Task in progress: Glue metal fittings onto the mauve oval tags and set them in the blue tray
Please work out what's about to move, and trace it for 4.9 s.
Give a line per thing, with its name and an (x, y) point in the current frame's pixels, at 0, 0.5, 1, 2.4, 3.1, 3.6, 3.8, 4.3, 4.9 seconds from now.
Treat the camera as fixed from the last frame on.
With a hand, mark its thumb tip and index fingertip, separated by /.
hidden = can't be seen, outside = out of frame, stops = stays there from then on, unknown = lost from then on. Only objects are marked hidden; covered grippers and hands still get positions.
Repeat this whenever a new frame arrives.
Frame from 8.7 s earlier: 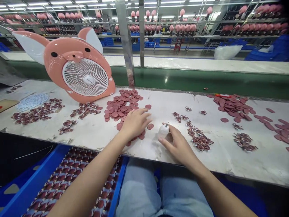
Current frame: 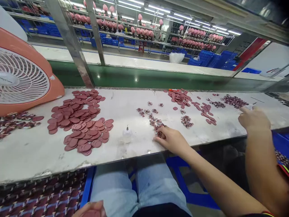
small brown and silver fitting: (160, 134) (163, 148) (114, 210) outside outside outside outside outside outside
right hand: (156, 137)/(158, 134) (163, 147)/(158, 145) (120, 213)/(108, 214) outside outside unknown

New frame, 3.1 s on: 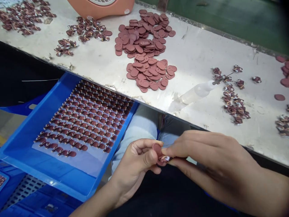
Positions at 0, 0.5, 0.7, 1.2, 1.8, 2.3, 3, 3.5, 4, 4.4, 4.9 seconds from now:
mauve oval tag: (158, 153) (159, 156) (158, 152) (161, 156) (158, 154) (146, 154) (133, 142) (104, 130) (72, 154) (75, 161) (75, 159)
small brown and silver fitting: (164, 159) (166, 159) (166, 159) (167, 163) (164, 159) (146, 154) (133, 146) (96, 138) (67, 159) (70, 163) (71, 160)
left hand: (159, 152)/(161, 148) (163, 162)/(164, 149) (160, 152)/(163, 146) (162, 153)/(165, 151) (157, 148)/(163, 148) (140, 146)/(150, 146) (126, 135)/(147, 137) (119, 133)/(120, 135) (73, 157)/(73, 157) (74, 161)/(77, 160) (75, 159)/(75, 158)

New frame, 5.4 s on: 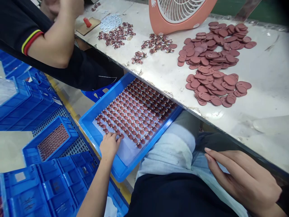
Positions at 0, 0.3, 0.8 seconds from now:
mauve oval tag: (119, 140) (122, 139) (130, 136)
small brown and silver fitting: (117, 139) (119, 138) (128, 134)
left hand: (119, 137)/(118, 135) (120, 136)/(119, 134) (183, 109)/(186, 98)
right hand: (204, 160)/(204, 154) (203, 161)/(205, 153) (286, 136)/outside

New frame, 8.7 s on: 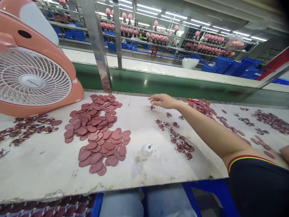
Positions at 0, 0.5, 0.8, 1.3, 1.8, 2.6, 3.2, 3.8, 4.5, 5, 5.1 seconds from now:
small brown and silver fitting: (153, 107) (183, 114) (189, 121) outside outside outside outside outside outside outside outside
right hand: (152, 102)/(152, 100) (179, 114)/(179, 112) (186, 118)/(184, 116) outside outside outside outside outside outside outside outside

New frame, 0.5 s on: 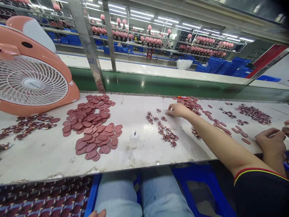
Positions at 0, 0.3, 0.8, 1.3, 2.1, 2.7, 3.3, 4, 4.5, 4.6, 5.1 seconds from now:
small brown and silver fitting: (171, 110) (174, 115) (140, 202) outside outside outside outside outside outside outside outside
right hand: (167, 110)/(168, 108) (171, 112)/(170, 111) (137, 211)/(131, 200) outside outside outside outside outside outside outside outside

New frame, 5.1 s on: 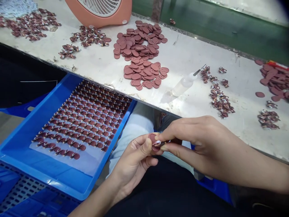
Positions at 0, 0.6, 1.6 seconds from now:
mauve oval tag: (154, 142) (149, 142) (129, 117)
small brown and silver fitting: (158, 143) (151, 141) (124, 124)
left hand: (157, 141)/(155, 141) (144, 139)/(151, 138) (127, 125)/(127, 127)
right hand: (164, 144)/(156, 146) (162, 141)/(154, 136) (132, 126)/(127, 122)

